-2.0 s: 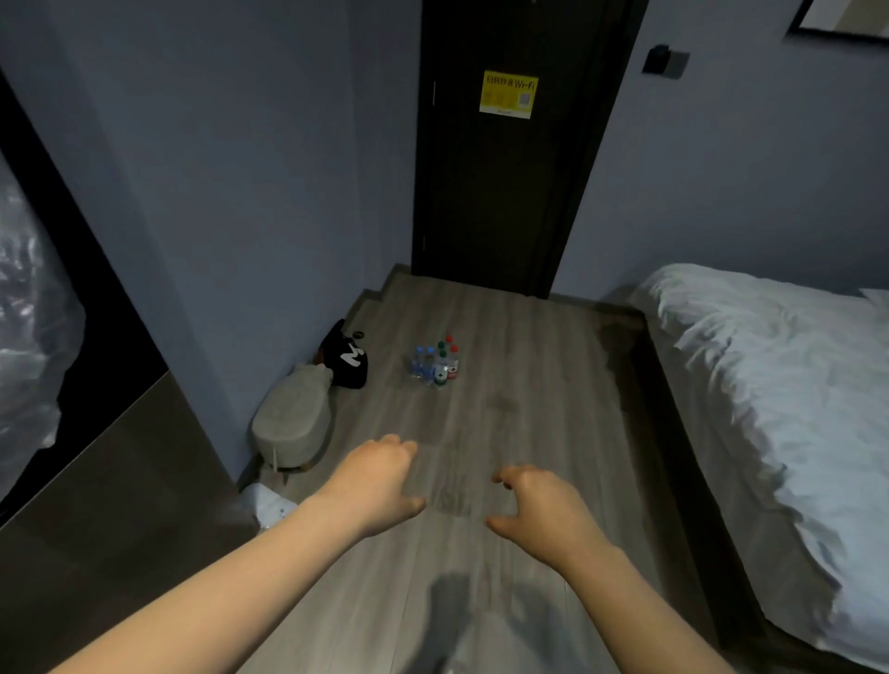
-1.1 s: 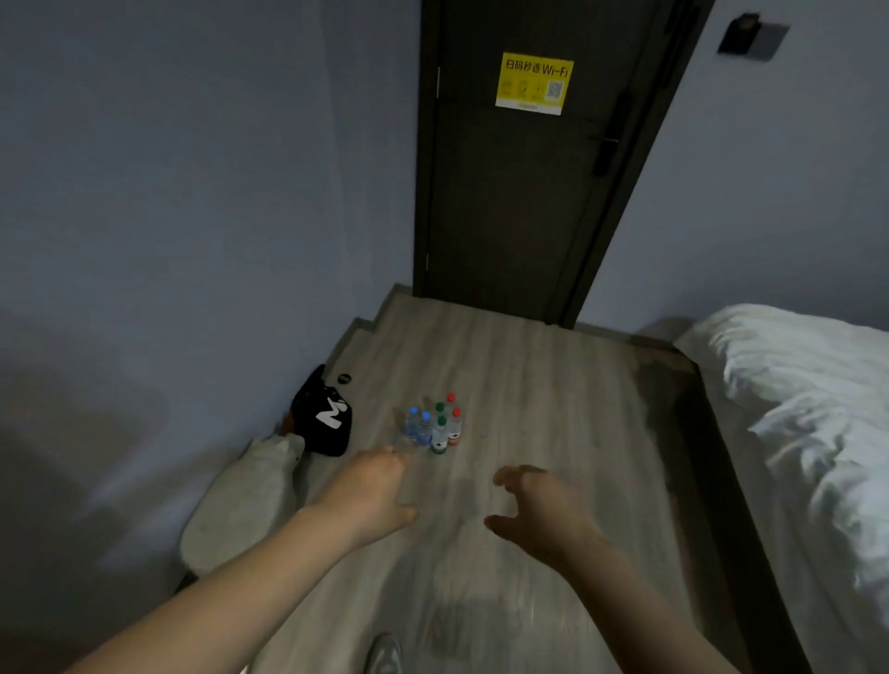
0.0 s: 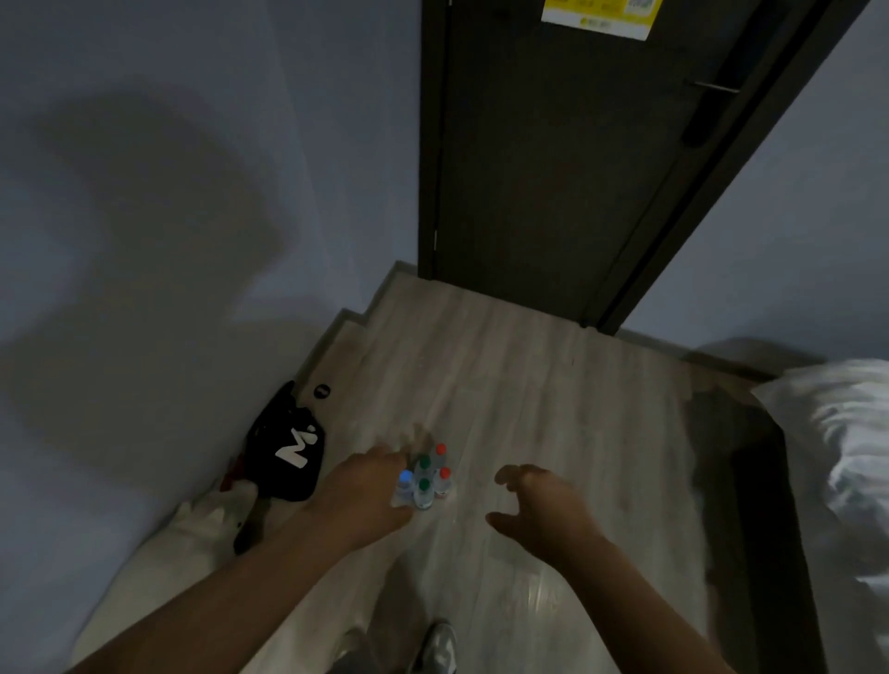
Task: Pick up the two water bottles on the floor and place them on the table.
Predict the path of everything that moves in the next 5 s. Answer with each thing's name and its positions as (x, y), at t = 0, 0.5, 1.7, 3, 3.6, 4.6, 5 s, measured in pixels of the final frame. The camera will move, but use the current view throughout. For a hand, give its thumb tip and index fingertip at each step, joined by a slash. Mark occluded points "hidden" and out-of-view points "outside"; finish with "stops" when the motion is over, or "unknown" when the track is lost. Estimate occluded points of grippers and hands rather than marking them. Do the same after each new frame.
tall blue-capped water bottle: (404, 491) (404, 491) (404, 491) (403, 487) (403, 481) (396, 303) (405, 250)
red-capped water bottle: (442, 484) (442, 484) (442, 484) (445, 485) (450, 477) (471, 296) (491, 222)
left hand: (415, 502)/(406, 465) (414, 473)/(407, 441) (410, 488)/(408, 470) (408, 497)/(406, 486) (412, 490)/(409, 474) (408, 317)/(402, 275) (428, 253)/(406, 197)
right hand: (482, 512)/(490, 473) (464, 477)/(472, 447) (445, 494)/(455, 473) (437, 493)/(448, 474) (443, 485)/(452, 471) (448, 319)/(480, 272) (466, 245)/(499, 186)

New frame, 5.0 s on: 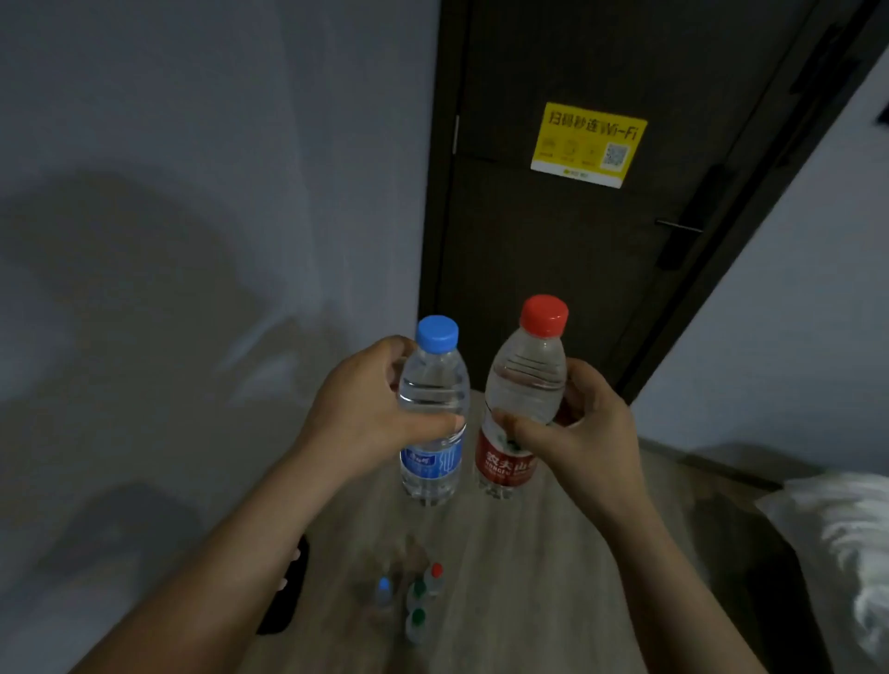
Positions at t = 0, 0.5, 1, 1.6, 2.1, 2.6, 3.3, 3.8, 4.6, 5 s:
tall blue-capped water bottle: (433, 411) (326, 407) outside hidden hidden hidden hidden hidden hidden hidden
red-capped water bottle: (521, 399) (429, 334) (29, 496) hidden hidden hidden hidden hidden hidden hidden
left hand: (461, 424)/(438, 366) (365, 402)/(312, 365) outside unknown
right hand: (498, 423)/(526, 366) (416, 365)/(423, 300) (16, 555)/outside unknown

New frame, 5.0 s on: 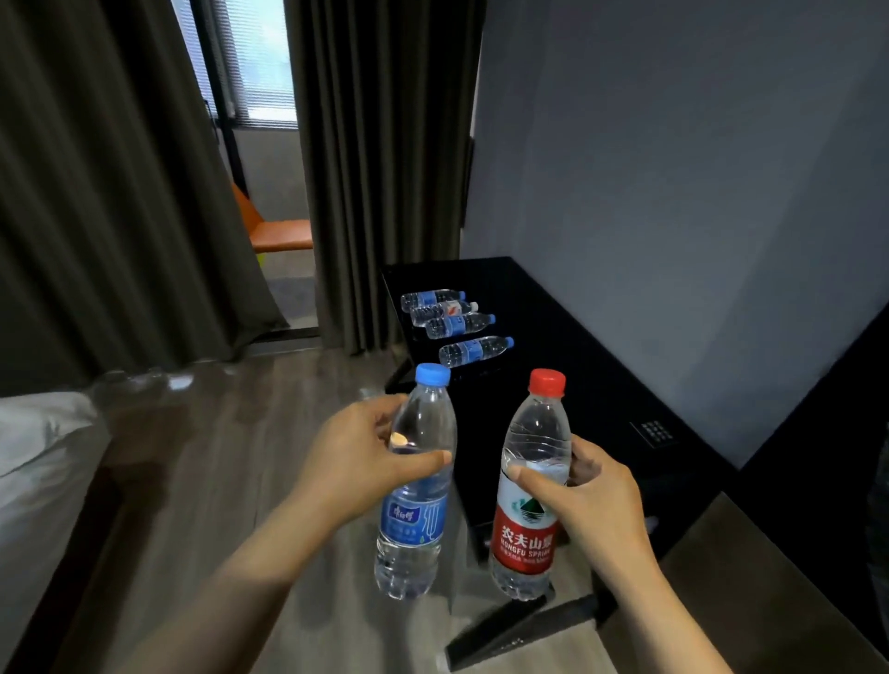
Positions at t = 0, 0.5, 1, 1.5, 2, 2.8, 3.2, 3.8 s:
tall blue-capped water bottle: (417, 484) (426, 363) (460, 317) (470, 303) (504, 327) (525, 354) (525, 356) (529, 338)
red-capped water bottle: (532, 485) (498, 381) (514, 338) (517, 331) (539, 344) (555, 372) (555, 373) (549, 358)
left hand: (449, 461)/(439, 420) (448, 351)/(445, 334) (478, 307)/(476, 299) (486, 297)/(486, 294) (522, 319)/(520, 318) (548, 345)/(539, 345) (549, 347)/(540, 346) (539, 334)/(538, 332)
right hand: (513, 478)/(531, 441) (485, 375)/(499, 358) (504, 330)/(518, 320) (511, 323)/(524, 321) (535, 334)/(545, 338) (555, 359)/(563, 368) (553, 358)/(565, 370) (549, 353)/(568, 365)

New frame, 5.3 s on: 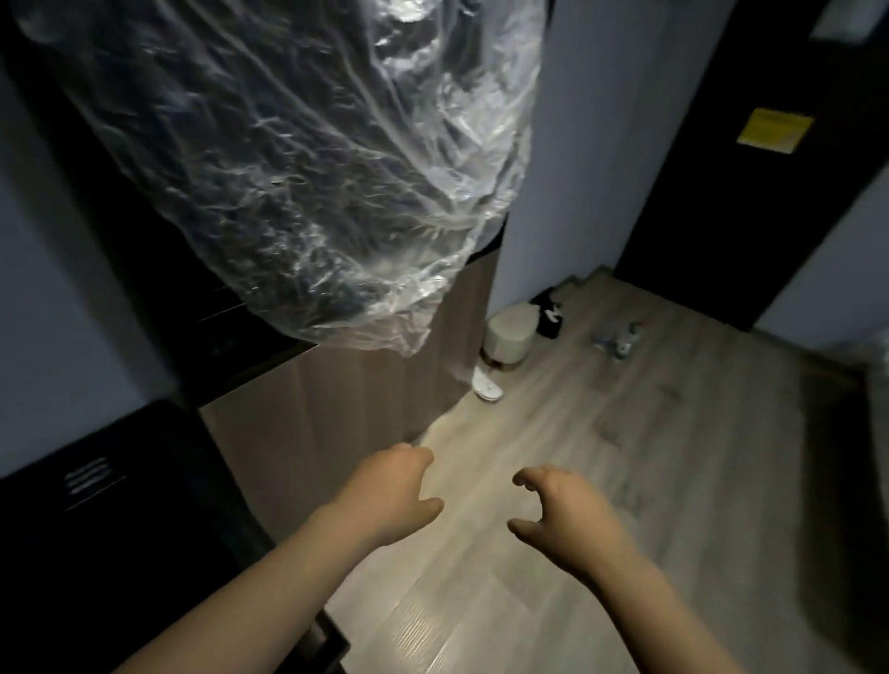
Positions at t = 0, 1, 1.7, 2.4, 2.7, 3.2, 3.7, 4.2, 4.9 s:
left hand: (444, 496)/(424, 471) (649, 322)/(641, 307) (682, 265)/(673, 257) (673, 230)/(667, 228) (682, 220)/(678, 219) (682, 220)/(677, 220) (666, 233)/(660, 233) (644, 281)/(636, 281) (615, 334)/(613, 330)
right hand: (507, 516)/(507, 473) (687, 345)/(694, 330) (716, 280)/(719, 272) (699, 241)/(704, 238) (712, 233)/(715, 231) (708, 230)/(709, 229) (689, 242)/(691, 244) (669, 284)/(671, 284) (632, 344)/(639, 338)

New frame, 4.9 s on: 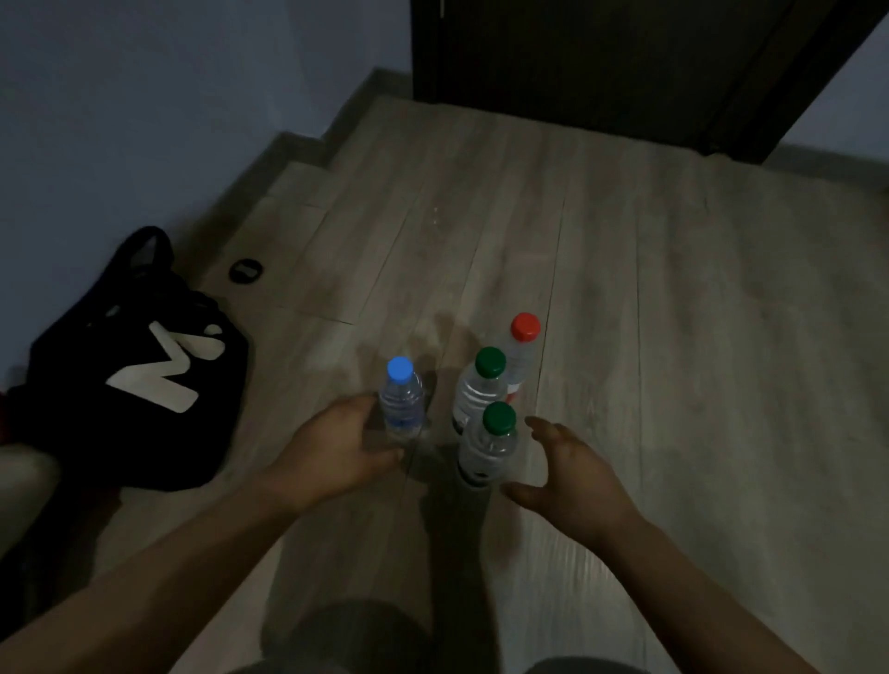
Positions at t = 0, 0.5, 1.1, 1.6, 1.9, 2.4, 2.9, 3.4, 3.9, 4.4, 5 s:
small blue-capped water bottle: (401, 399) (401, 393) (401, 400) (410, 386) (375, 247) hidden hidden hidden hidden hidden hidden
green-capped water bottle: (486, 446) (487, 441) (492, 451) (531, 407) (693, 150) hidden hidden hidden hidden hidden hidden
left hand: (405, 454)/(396, 416) (412, 419)/(399, 384) (419, 409)/(408, 379) (431, 391)/(416, 362) (414, 233)/(373, 199) unknown
right hand: (499, 485)/(520, 414) (474, 480)/(496, 418) (476, 472)/(500, 423) (509, 442)/(535, 370) (644, 237)/(713, 33) unknown

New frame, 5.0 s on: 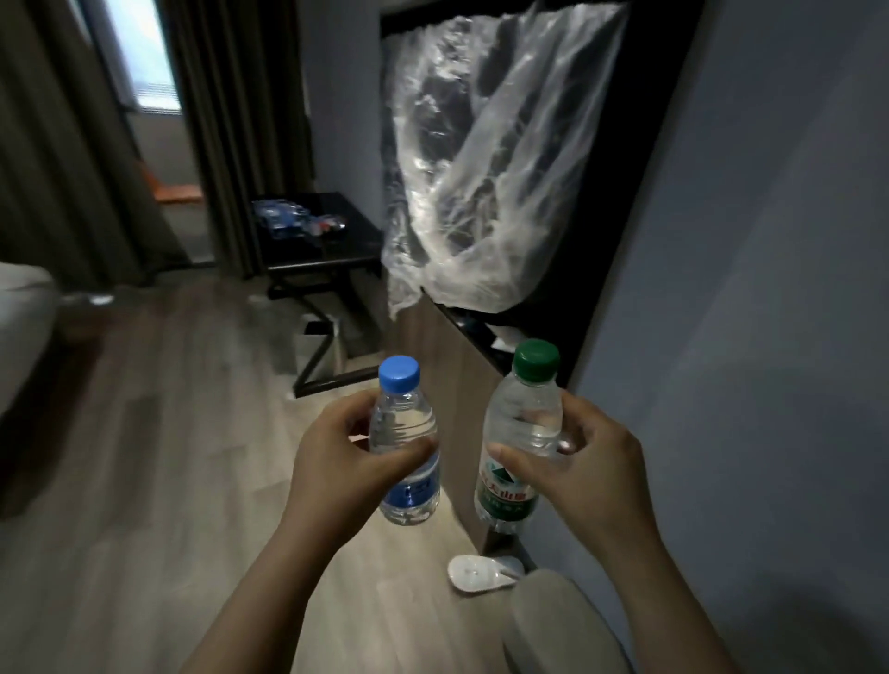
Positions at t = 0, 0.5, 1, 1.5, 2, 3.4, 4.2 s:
small blue-capped water bottle: (404, 442) (26, 453) (83, 337) (144, 240) (127, 194) (182, 166) (240, 184)
green-capped water bottle: (517, 439) (201, 412) (185, 319) (205, 231) (178, 197) (212, 176) (262, 192)
left hand: (429, 445)/(410, 401) (74, 448)/(42, 413) (111, 333)/(70, 303) (161, 237)/(141, 220) (142, 192)/(127, 178) (192, 164)/(189, 158) (249, 182)/(246, 181)
right hand: (495, 458)/(518, 396) (166, 438)/(207, 368) (159, 332)/(187, 289) (192, 241)/(199, 210) (167, 202)/(176, 183) (206, 173)/(217, 170) (258, 188)/(267, 190)

